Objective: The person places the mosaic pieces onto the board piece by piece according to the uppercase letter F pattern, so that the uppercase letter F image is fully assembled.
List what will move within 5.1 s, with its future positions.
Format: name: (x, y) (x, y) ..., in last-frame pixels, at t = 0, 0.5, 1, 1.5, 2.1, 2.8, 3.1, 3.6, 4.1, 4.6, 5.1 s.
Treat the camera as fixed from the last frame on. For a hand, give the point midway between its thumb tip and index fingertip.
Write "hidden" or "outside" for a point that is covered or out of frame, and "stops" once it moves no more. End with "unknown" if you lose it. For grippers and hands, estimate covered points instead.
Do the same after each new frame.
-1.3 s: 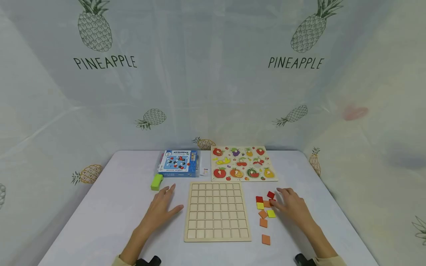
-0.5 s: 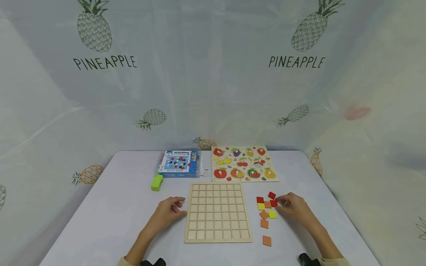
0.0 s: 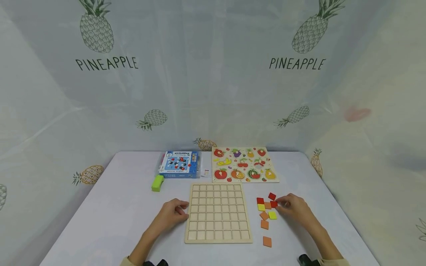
red square tile: (274, 204) (274, 205) (273, 203) (264, 200) (245, 195) (227, 194) stops
right hand: (280, 210) (279, 210) (278, 208) (269, 205) (249, 199) (230, 197) (228, 197) (227, 197) (241, 195) (265, 197) (273, 200)

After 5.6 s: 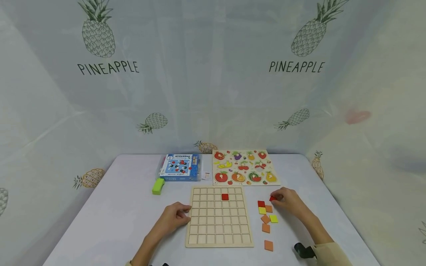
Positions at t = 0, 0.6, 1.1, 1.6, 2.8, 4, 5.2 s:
red square tile: (273, 198) (272, 198) (262, 193) (242, 194) (218, 196) stops
right hand: (274, 203) (273, 202) (262, 197) (242, 197) (217, 199) (232, 197) (263, 206)

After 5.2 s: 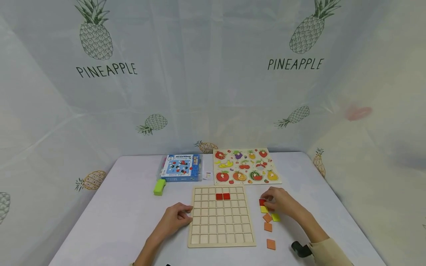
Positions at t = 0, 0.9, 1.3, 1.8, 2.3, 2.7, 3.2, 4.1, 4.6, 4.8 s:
red square tile: (262, 202) (262, 202) (260, 199) (245, 198) (224, 198) (214, 196) stops
right hand: (265, 205) (265, 206) (262, 203) (246, 202) (225, 201) (214, 200) (212, 199) (224, 199) (259, 210) (266, 212)

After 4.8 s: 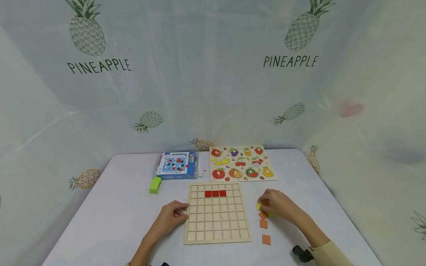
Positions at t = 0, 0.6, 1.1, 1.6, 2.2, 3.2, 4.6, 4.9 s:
orange square tile: (265, 203) (265, 202) (265, 202) (256, 198) (230, 198) (208, 201) stops
right hand: (262, 209) (268, 207) (267, 208) (259, 203) (232, 202) (209, 205) (254, 211) (262, 216)

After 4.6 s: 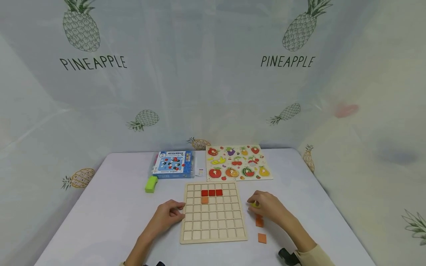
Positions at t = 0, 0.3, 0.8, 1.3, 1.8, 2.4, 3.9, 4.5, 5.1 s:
orange square tile: (259, 214) (259, 214) (258, 214) (259, 213) (257, 212) (235, 211) (204, 208) stops
right hand: (250, 210) (258, 215) (259, 219) (261, 219) (259, 217) (236, 215) (204, 212) (207, 211) (215, 210)

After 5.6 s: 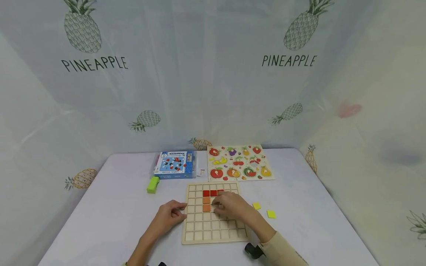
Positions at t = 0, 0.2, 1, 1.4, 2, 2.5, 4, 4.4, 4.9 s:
orange square tile: hidden hidden (262, 224) (262, 224) (259, 222) (246, 218) (206, 217) stops
right hand: (215, 211) (226, 214) (267, 229) (267, 230) (263, 227) (251, 224) (210, 222) (210, 221) (237, 224)

